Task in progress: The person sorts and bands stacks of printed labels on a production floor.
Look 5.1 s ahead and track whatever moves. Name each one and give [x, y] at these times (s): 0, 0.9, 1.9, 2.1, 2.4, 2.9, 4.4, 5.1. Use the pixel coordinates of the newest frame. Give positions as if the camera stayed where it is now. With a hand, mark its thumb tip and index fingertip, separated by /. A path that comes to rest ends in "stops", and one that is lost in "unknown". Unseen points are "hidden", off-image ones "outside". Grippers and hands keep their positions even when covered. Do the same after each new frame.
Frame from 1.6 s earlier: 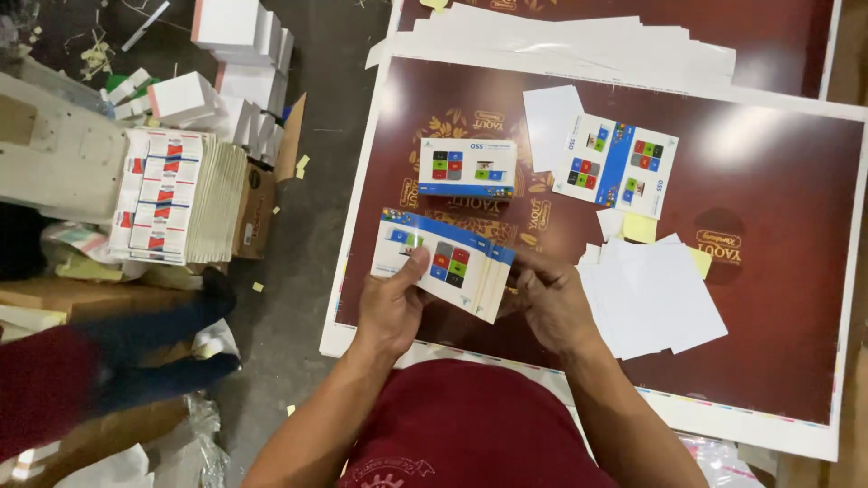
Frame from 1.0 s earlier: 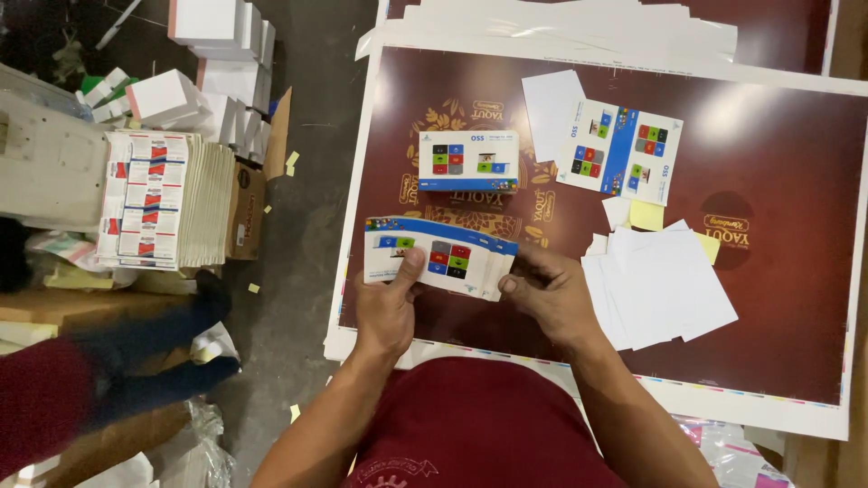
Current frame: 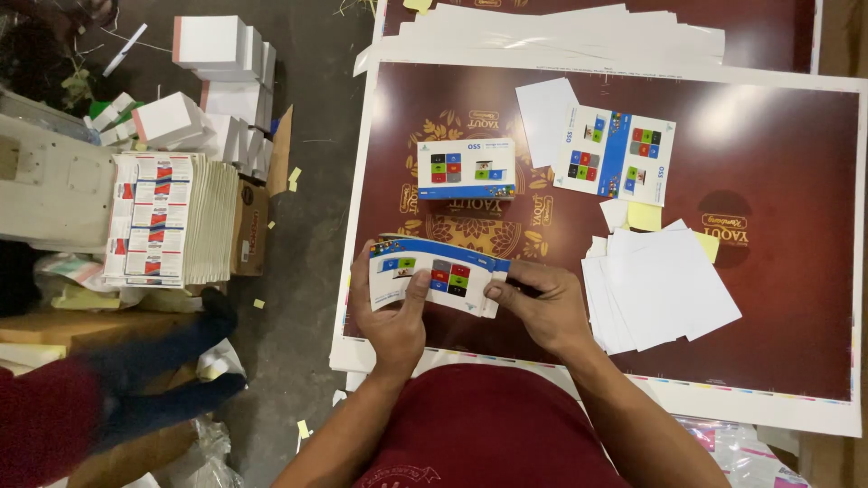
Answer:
stack of blue and white printed SSD labels: [437, 275] [459, 260] [468, 272] [474, 265] [461, 263] [450, 267] [456, 277] [455, 280]
left hand: [423, 276]/[376, 243] [426, 266]/[423, 248] [438, 283]/[438, 278] [426, 330]/[448, 268] [449, 265]/[457, 255] [433, 262]/[435, 242] [438, 268]/[447, 253] [437, 268]/[447, 254]
right hand: [489, 289]/[485, 268] [504, 265]/[497, 247] [499, 268]/[516, 219] [511, 263]/[533, 216] [500, 276]/[513, 233] [530, 294]/[503, 240] [512, 295]/[497, 250] [503, 293]/[491, 249]

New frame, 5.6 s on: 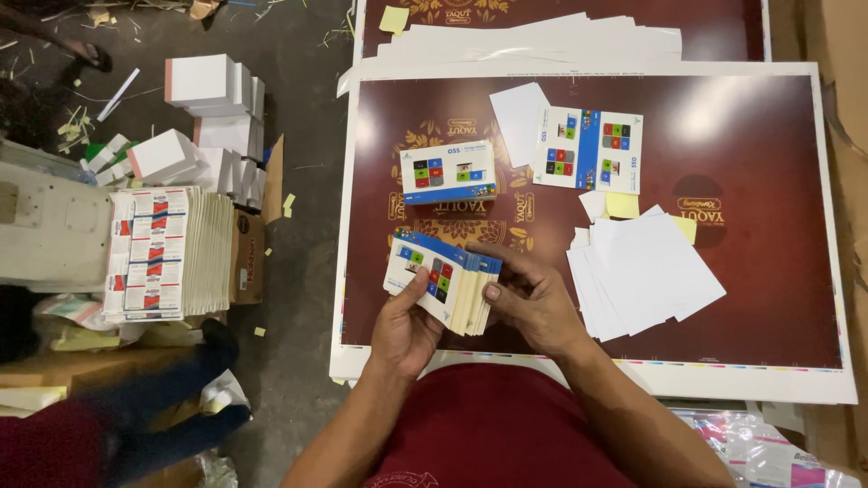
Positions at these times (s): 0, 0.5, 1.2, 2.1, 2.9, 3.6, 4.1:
right hand: [486, 287]/[473, 248] [507, 278]/[490, 268] [492, 285]/[479, 275] [488, 284]/[474, 272] [486, 284]/[473, 276] [489, 278]/[484, 246] [486, 289]/[482, 269]

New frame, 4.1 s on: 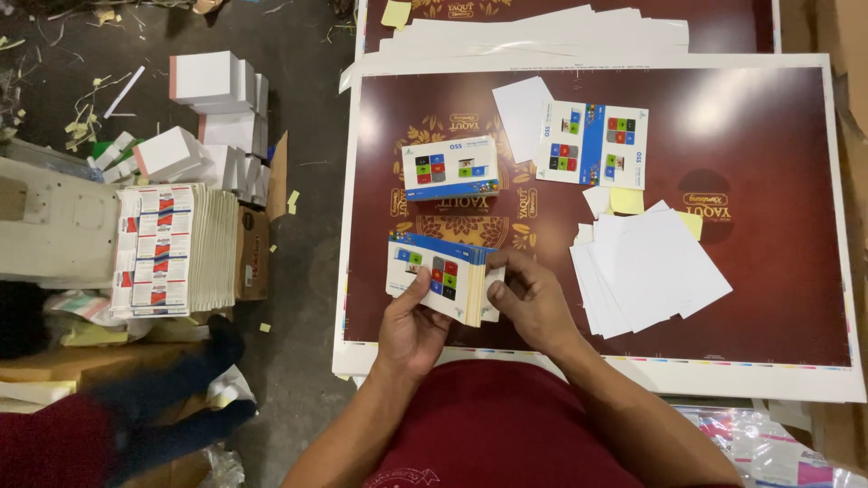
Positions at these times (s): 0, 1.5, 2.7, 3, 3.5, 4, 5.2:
left hand: [420, 271]/[430, 262] [421, 273]/[438, 262] [426, 277]/[454, 267] [424, 277]/[454, 266] [426, 278]/[452, 268] [420, 273]/[443, 259] [425, 275]/[446, 264]
right hand: [487, 286]/[483, 267] [478, 289]/[477, 279] [464, 301]/[474, 292] [464, 300]/[474, 293] [464, 302]/[472, 294] [491, 291]/[476, 280] [475, 287]/[479, 280]

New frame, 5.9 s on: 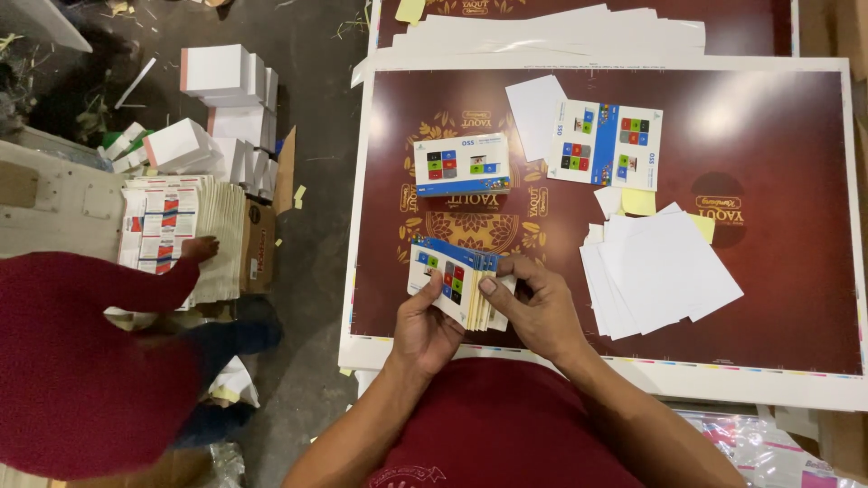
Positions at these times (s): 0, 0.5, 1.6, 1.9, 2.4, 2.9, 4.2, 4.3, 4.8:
right hand: [485, 285]/[487, 278] [485, 286]/[484, 283] [480, 291]/[482, 291] [482, 288]/[482, 286] [491, 280]/[501, 244] [484, 289]/[490, 273] [478, 294]/[491, 286] stops

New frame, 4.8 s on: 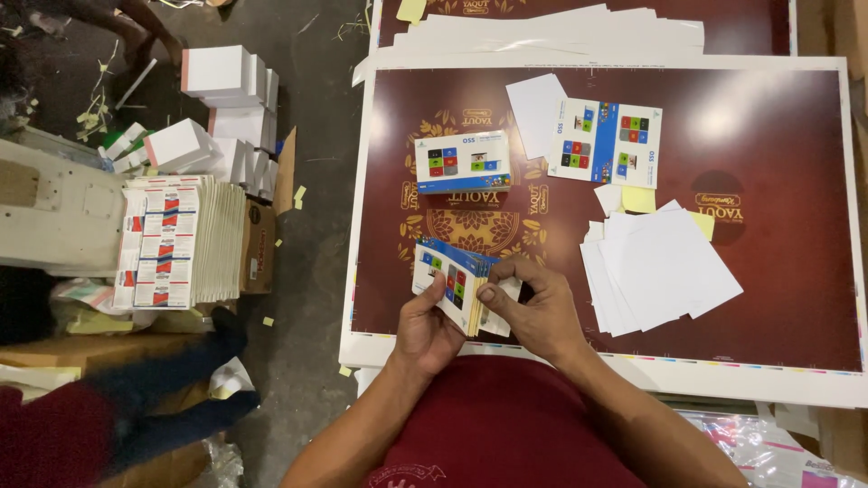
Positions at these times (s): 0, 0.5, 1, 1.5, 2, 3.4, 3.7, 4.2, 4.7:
stack of blue and white printed SSD labels: [458, 285] [458, 285] [459, 286] [459, 284] [456, 280] [457, 273] [448, 261] [459, 269] [466, 268]
left hand: [436, 275]/[459, 262] [436, 275]/[457, 263] [436, 276]/[458, 266] [435, 276]/[459, 265] [436, 273]/[453, 262] [408, 265]/[419, 267] [402, 263]/[422, 261] [420, 266]/[414, 262] [446, 268]/[412, 233]
right hand: [480, 290]/[489, 284] [480, 289]/[488, 283] [481, 287]/[488, 285] [485, 284]/[484, 281] [487, 287]/[485, 274] [497, 275]/[502, 274] [500, 271]/[505, 271] [502, 279]/[503, 268] [513, 285]/[511, 255]

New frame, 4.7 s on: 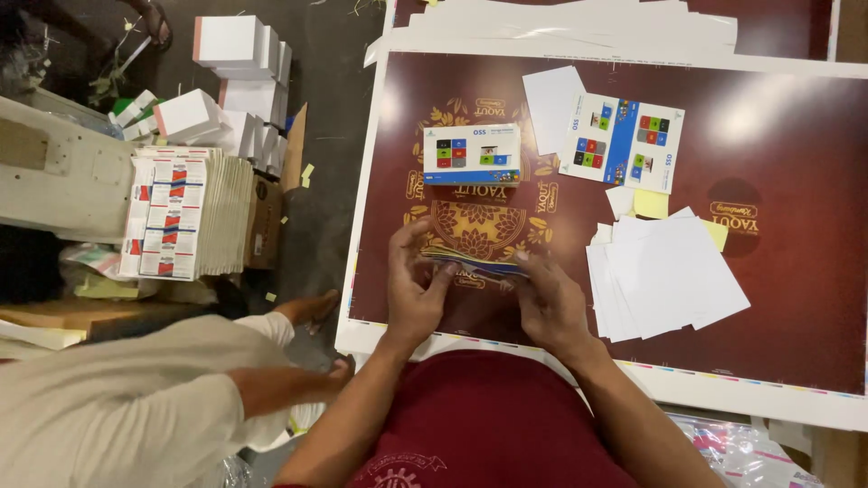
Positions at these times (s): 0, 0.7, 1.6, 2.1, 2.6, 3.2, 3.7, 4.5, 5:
stack of blue and white printed SSD labels: [473, 263] [475, 257] [466, 143] [469, 144] [468, 146] [469, 147] [468, 144] [467, 142] [483, 243]
left hand: [453, 261]/[421, 224] [453, 262]/[438, 230] [419, 145]/[415, 116] [420, 147]/[414, 119] [421, 144]/[416, 119] [421, 143]/[419, 119] [423, 141]/[422, 113] [419, 137]/[420, 109] [443, 248]/[439, 214]
right hand: [520, 282]/[521, 252] [510, 270]/[507, 227] [498, 144]/[513, 97] [498, 145]/[515, 101] [499, 146]/[515, 100] [501, 146]/[516, 102] [499, 144]/[514, 99] [499, 144]/[513, 98] [513, 246]/[518, 201]

